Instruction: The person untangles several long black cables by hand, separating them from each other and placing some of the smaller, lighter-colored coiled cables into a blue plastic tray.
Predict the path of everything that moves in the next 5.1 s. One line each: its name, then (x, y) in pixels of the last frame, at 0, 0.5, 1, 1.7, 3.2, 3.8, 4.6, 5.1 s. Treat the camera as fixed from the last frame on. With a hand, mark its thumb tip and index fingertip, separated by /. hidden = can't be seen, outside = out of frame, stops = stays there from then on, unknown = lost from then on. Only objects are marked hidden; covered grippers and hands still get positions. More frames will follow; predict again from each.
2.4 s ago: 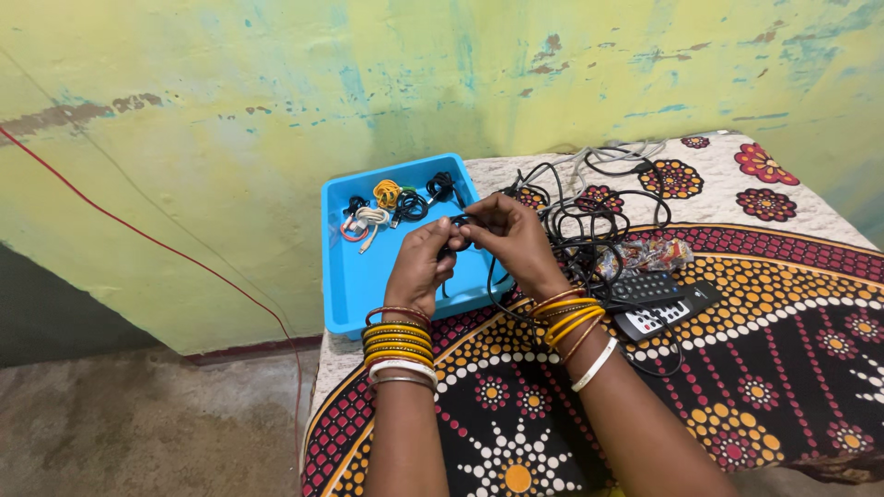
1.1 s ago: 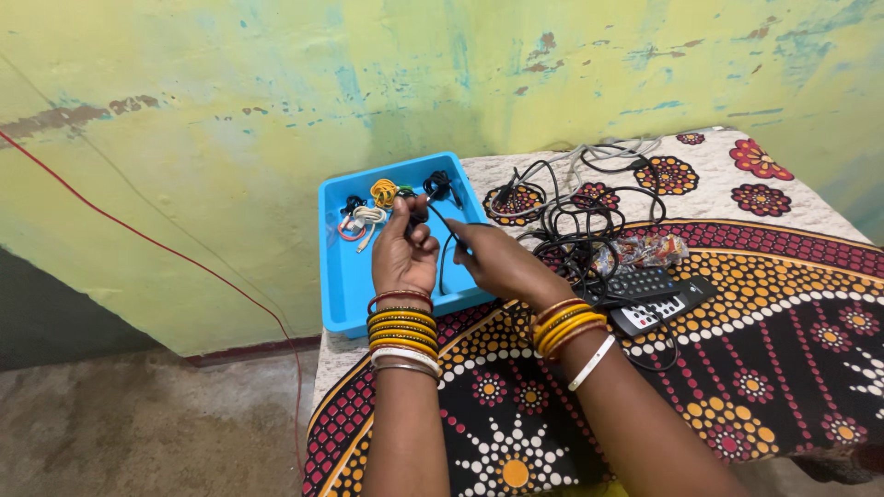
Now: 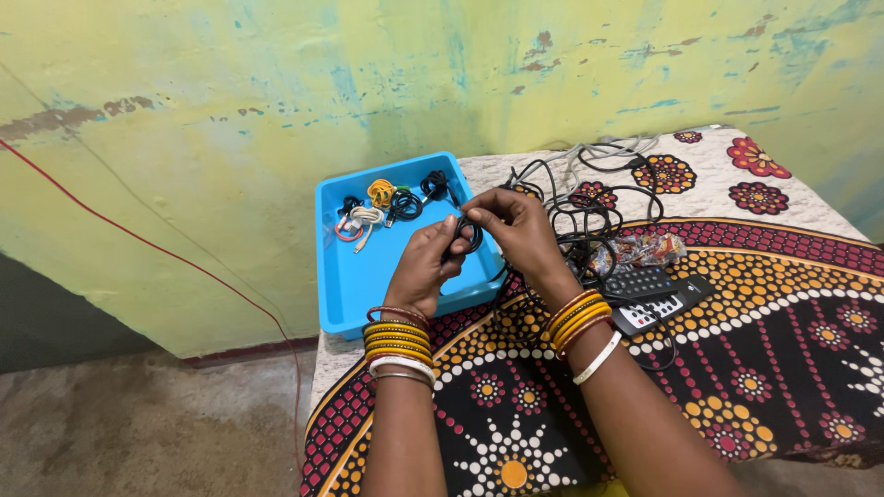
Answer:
black USB cable: (467, 233) (460, 221) (461, 234) (442, 234) (441, 222) (461, 226) (440, 208) (443, 207)
left hand: (451, 216)/(467, 236) (436, 210)/(453, 227) (445, 219)/(453, 241) (415, 214)/(430, 238) (416, 207)/(436, 225) (446, 211)/(465, 225) (412, 199)/(428, 212) (420, 204)/(438, 214)
right hand: (471, 212)/(467, 211) (462, 222)/(453, 206) (466, 226)/(453, 214) (455, 225)/(440, 212) (453, 224)/(449, 212) (462, 210)/(448, 203) (453, 197)/(449, 194) (458, 217)/(461, 217)

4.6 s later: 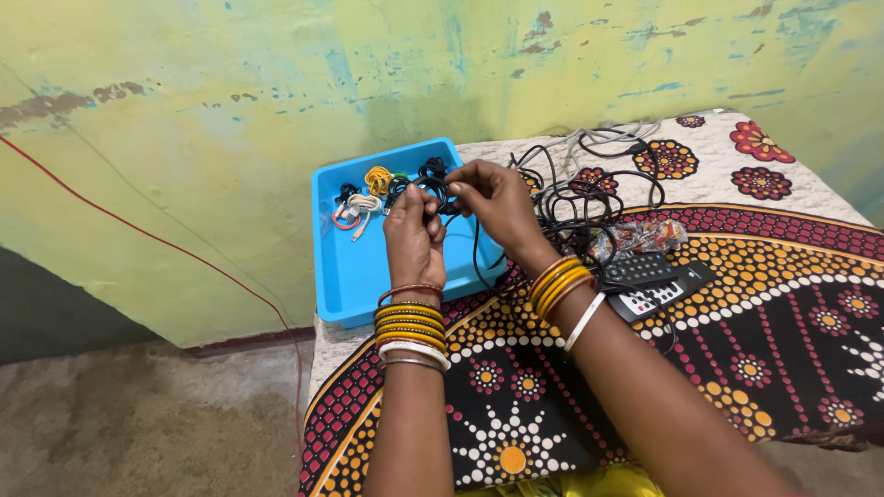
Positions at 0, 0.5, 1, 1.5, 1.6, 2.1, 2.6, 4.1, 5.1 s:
black USB cable: (438, 196) (441, 196) (453, 206) (462, 208) (464, 208) (463, 199) (465, 213) (468, 215) (481, 210)
left hand: (409, 187)/(426, 200) (418, 192)/(436, 202) (438, 207)/(453, 211) (468, 211)/(474, 209) (469, 208)/(477, 210) (449, 204)/(455, 197) (444, 199)/(448, 217) (455, 192)/(466, 203) (466, 193)/(468, 220)
right hand: (452, 185)/(447, 182) (457, 205)/(459, 205) (468, 209)/(470, 210) (480, 202)/(483, 197) (480, 204)/(484, 198) (475, 195)/(470, 182) (470, 198)/(460, 196) (467, 191)/(459, 191) (479, 177)/(472, 179)

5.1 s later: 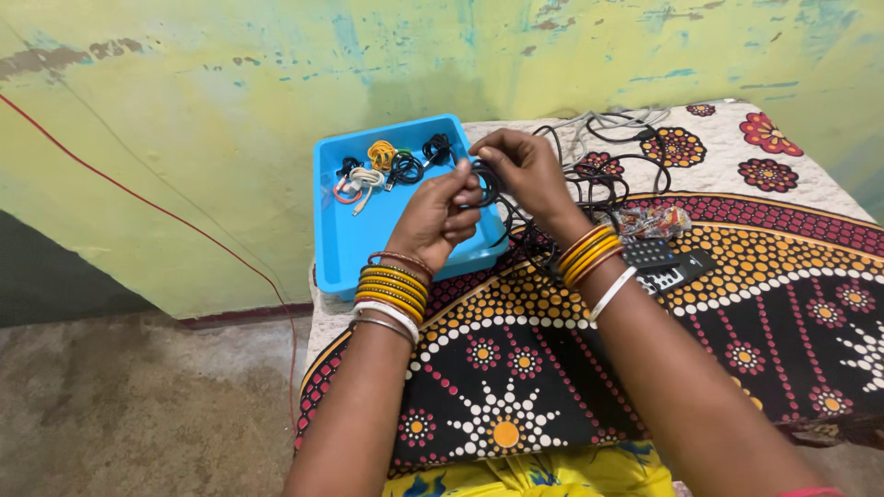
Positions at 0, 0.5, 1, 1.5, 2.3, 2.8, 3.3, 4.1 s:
black USB cable: (482, 184) (465, 188) (467, 191) (462, 193) (452, 185) (458, 180) (447, 184) (442, 187)
left hand: (467, 165)/(468, 193) (441, 168)/(453, 189) (440, 166)/(477, 194) (444, 176)/(462, 197) (427, 173)/(445, 187) (448, 171)/(457, 192) (451, 179)/(462, 200) (415, 167)/(429, 188)
right hand: (481, 150)/(474, 153) (481, 169)/(463, 180) (482, 176)/(468, 176) (479, 173)/(465, 176) (461, 183)/(458, 171) (457, 180)/(450, 152) (464, 184)/(448, 175) (457, 180)/(440, 170)

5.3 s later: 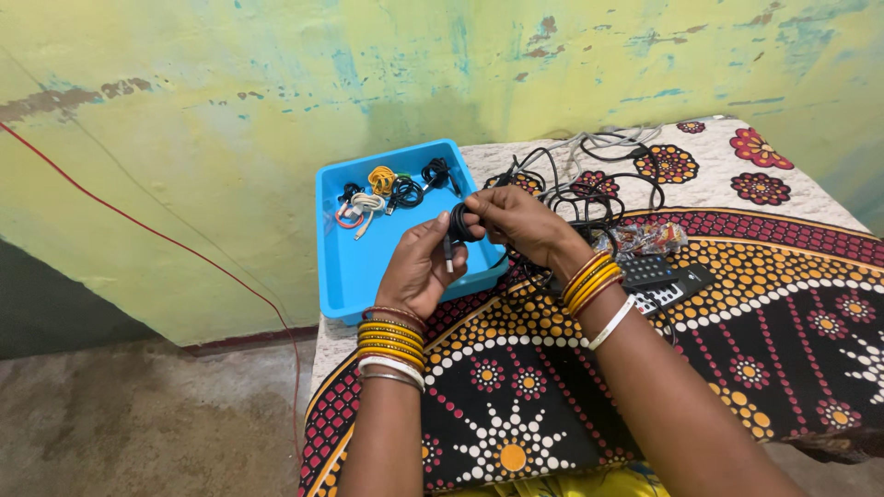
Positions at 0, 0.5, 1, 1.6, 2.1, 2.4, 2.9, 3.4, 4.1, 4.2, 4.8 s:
black USB cable: (461, 224) (453, 218) (401, 186) (430, 184) (469, 214) (468, 214) (479, 222) (418, 198) (438, 194) (441, 197) (454, 195)
left hand: (444, 213)/(468, 222) (432, 207)/(449, 223) (369, 167)/(384, 167) (440, 176)/(442, 182) (455, 191)/(473, 204) (452, 188)/(473, 214) (469, 208)/(479, 219) (395, 186)/(411, 199) (409, 181)/(427, 193) (411, 181)/(431, 193) (434, 180)/(451, 191)
right hand: (469, 199)/(472, 224) (464, 202)/(459, 213) (443, 230)/(433, 213) (449, 210)/(448, 200) (469, 195)/(470, 186) (472, 194)/(469, 191) (475, 195)/(472, 192) (482, 215)/(475, 195) (462, 192)/(448, 209) (466, 195)/(447, 205) (471, 189)/(463, 199)

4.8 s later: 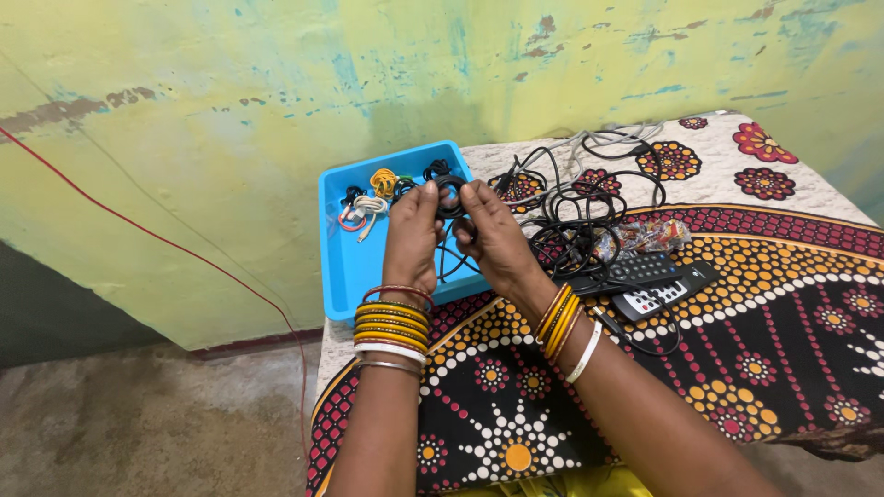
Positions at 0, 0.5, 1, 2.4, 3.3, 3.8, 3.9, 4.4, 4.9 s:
black USB cable: (450, 197) (461, 215) (405, 203) (434, 210) (438, 210) (399, 194) (400, 195) (399, 195) (415, 200)
left hand: (431, 183)/(448, 194) (460, 204)/(467, 213) (391, 185)/(406, 207) (414, 196)/(430, 214) (422, 201)/(435, 211) (376, 189)/(391, 193) (375, 185)/(392, 189) (394, 187)/(402, 187) (425, 194)/(422, 199)
right hand: (467, 191)/(460, 201) (461, 203)/(461, 203) (468, 210)/(471, 202) (447, 194)/(430, 187) (452, 200)/(440, 186) (441, 240)/(433, 208) (440, 242)/(427, 213) (431, 238)/(418, 222) (430, 226)/(433, 218)

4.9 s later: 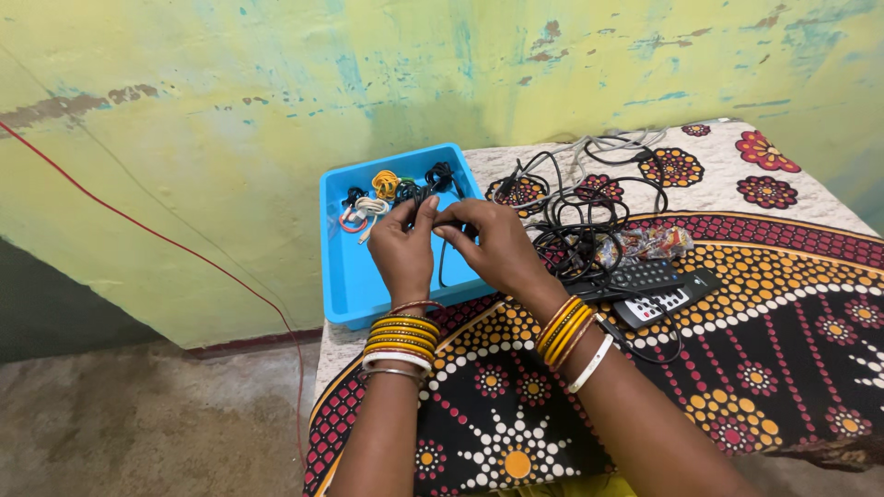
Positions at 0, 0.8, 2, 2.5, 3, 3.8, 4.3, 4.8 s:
black USB cable: (423, 204) (446, 221) (404, 220) (432, 220) (451, 223) (431, 213) (442, 202) (454, 205)
left hand: (432, 198)/(429, 203) (442, 207)/(455, 214) (391, 204)/(399, 225) (408, 201)/(425, 222) (423, 201)/(441, 218) (406, 205)/(425, 215) (418, 203)/(434, 205) (452, 214)/(456, 193)
right hand: (438, 230)/(441, 222) (455, 194)/(459, 187) (500, 162)/(490, 154) (441, 194)/(434, 186) (450, 219)/(443, 201) (454, 214)/(456, 213) (456, 208)/(466, 210) (468, 202)/(474, 189)

